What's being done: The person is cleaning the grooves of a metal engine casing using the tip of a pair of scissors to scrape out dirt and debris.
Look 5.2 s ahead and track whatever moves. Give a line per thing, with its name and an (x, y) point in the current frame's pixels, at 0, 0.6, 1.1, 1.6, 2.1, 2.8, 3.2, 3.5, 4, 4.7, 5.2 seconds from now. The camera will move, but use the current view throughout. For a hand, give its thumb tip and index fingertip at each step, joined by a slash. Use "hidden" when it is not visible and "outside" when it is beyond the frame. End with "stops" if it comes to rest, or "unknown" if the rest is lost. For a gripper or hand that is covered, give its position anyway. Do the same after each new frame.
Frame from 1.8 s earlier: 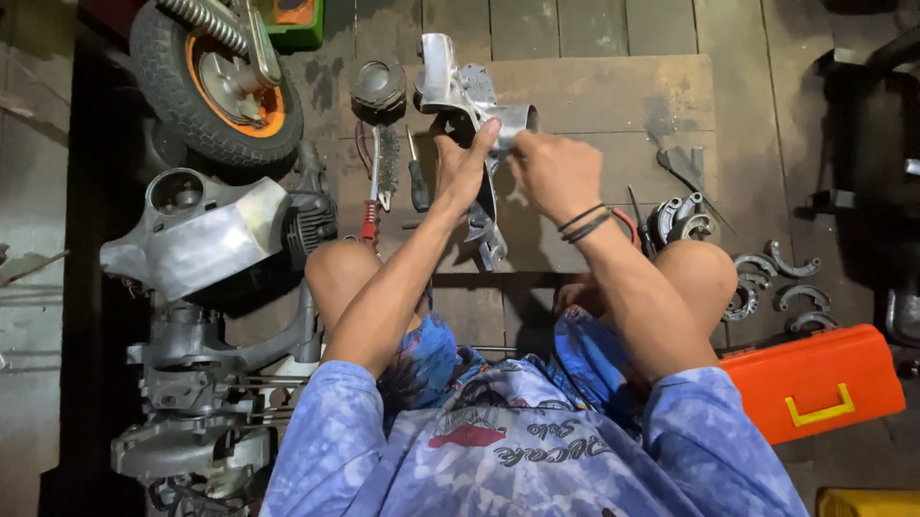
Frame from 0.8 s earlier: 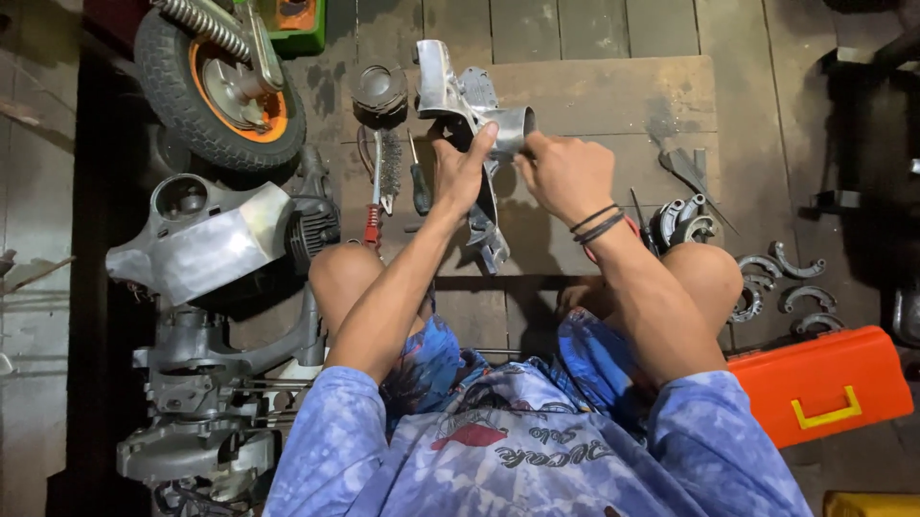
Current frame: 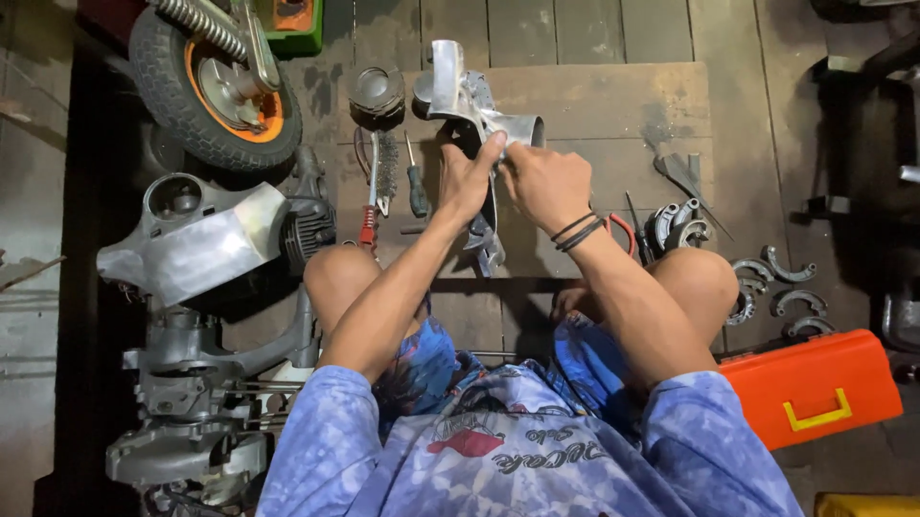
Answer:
left hand: (507, 142)/(459, 146) (506, 139)/(455, 146) (501, 142)/(448, 143) (492, 138)/(446, 142) (490, 137)/(449, 141) (492, 134)/(448, 141) (485, 132)/(442, 140) (493, 130)/(445, 139) (496, 134)/(446, 140) (490, 127)/(445, 138) (481, 124)/(440, 138)

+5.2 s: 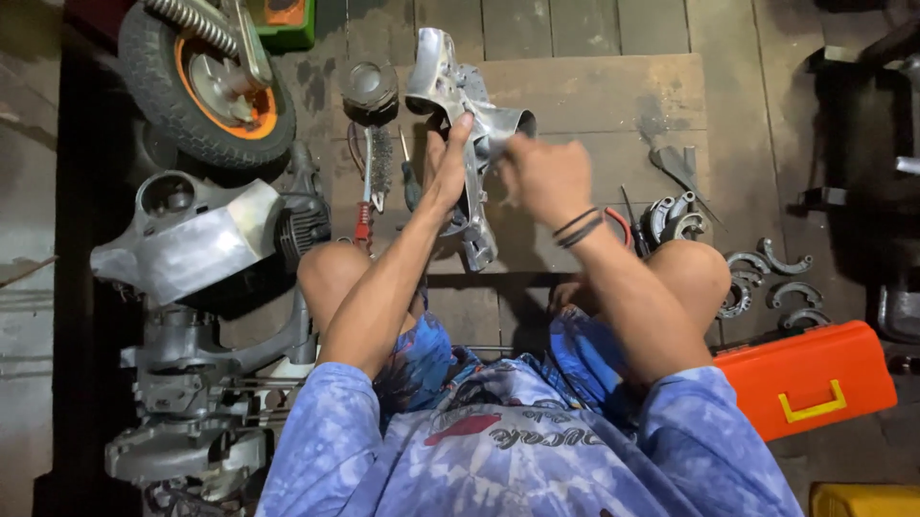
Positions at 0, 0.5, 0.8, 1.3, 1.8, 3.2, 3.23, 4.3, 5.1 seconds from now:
silver metal engine casing: (469, 135) (492, 140) (489, 140) (494, 139) (493, 155) (475, 152) stops
small thin cleaning brush: (494, 149) (546, 88) (552, 90) (554, 92) (535, 122) (539, 132) (539, 132) (487, 155) (554, 174)
left hand: (473, 119)/(433, 134) (483, 128)/(492, 148) (468, 125)/(466, 117) (477, 161)/(472, 136) (485, 161)/(478, 141) (455, 134)/(444, 137) (455, 132)/(443, 138) (493, 163)/(493, 147) (450, 149)/(433, 131)
right hand: (504, 165)/(508, 157) (555, 108)/(556, 114) (561, 111)/(562, 116) (562, 111)/(569, 115) (543, 132)/(555, 130) (540, 137)/(542, 125) (538, 137)/(542, 127) (507, 153)/(510, 147) (573, 176)/(575, 176)

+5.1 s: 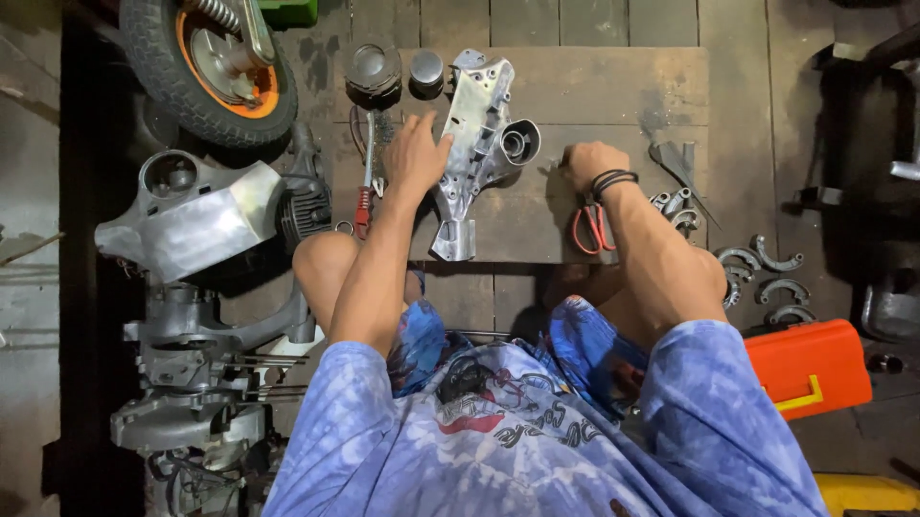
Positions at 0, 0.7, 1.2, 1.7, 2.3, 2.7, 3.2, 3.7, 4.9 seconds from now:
small thin cleaning brush: (553, 165) (561, 142) (559, 157) (578, 159) (575, 162) (574, 158) (560, 174) (550, 182) (574, 142)
left hand: (451, 136)/(435, 118) (394, 132)/(395, 130) (367, 142)/(363, 137) (410, 147)/(407, 137) (427, 151)/(419, 156) (432, 158)/(425, 151) (450, 163)/(432, 138) (454, 165)/(436, 144) (470, 147)/(445, 140)
right hand: (572, 168)/(574, 168) (569, 151)/(571, 148) (573, 161)/(572, 165) (588, 171)/(588, 171) (582, 170)/(583, 165) (579, 167)/(579, 158) (575, 181)/(574, 171) (561, 190)/(571, 184) (574, 155)/(580, 145)

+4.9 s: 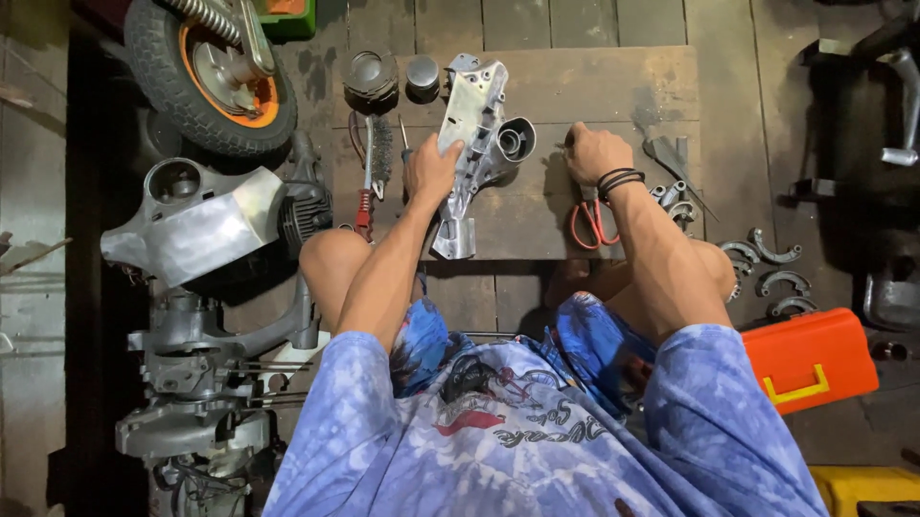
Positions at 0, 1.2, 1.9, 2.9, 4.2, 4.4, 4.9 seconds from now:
silver metal engine casing: (473, 146) (485, 173) (484, 177) (466, 185) (462, 190) stops
small thin cleaning brush: (569, 139) (543, 149) (533, 153) (514, 153) (506, 155) (503, 159) (509, 163)
left hand: (468, 147)/(443, 141) (476, 161)/(451, 168) (480, 171)/(452, 173) (459, 188)/(434, 192) (462, 168)/(429, 165) stops
right hand: (570, 152)/(576, 142) (552, 154)/(554, 148) (539, 155)/(542, 157) (524, 157)/(526, 155) (509, 157)/(515, 155) (508, 151)/(513, 149) (512, 160)/(514, 157)

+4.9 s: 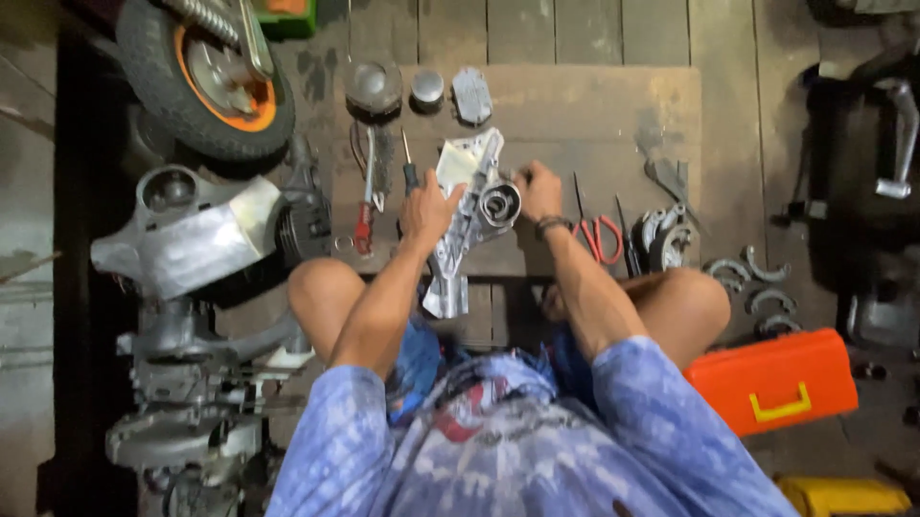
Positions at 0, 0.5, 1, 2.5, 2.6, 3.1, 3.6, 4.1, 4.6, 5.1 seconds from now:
small thin cleaning brush: (515, 178) (519, 178) (547, 203) hidden hidden hidden hidden hidden hidden hidden
red-handled scissors: (589, 225) (589, 225) (589, 235) (558, 212) (559, 206) (559, 204) (548, 213) (556, 209) (549, 215) (549, 211)
right hand: (519, 177)/(520, 174) (527, 177)/(532, 174) (589, 196)/(593, 191) (520, 186)/(523, 183) (520, 187)/(522, 183) (521, 193)/(524, 184) (517, 187)/(518, 192) (516, 184)/(523, 192) stops

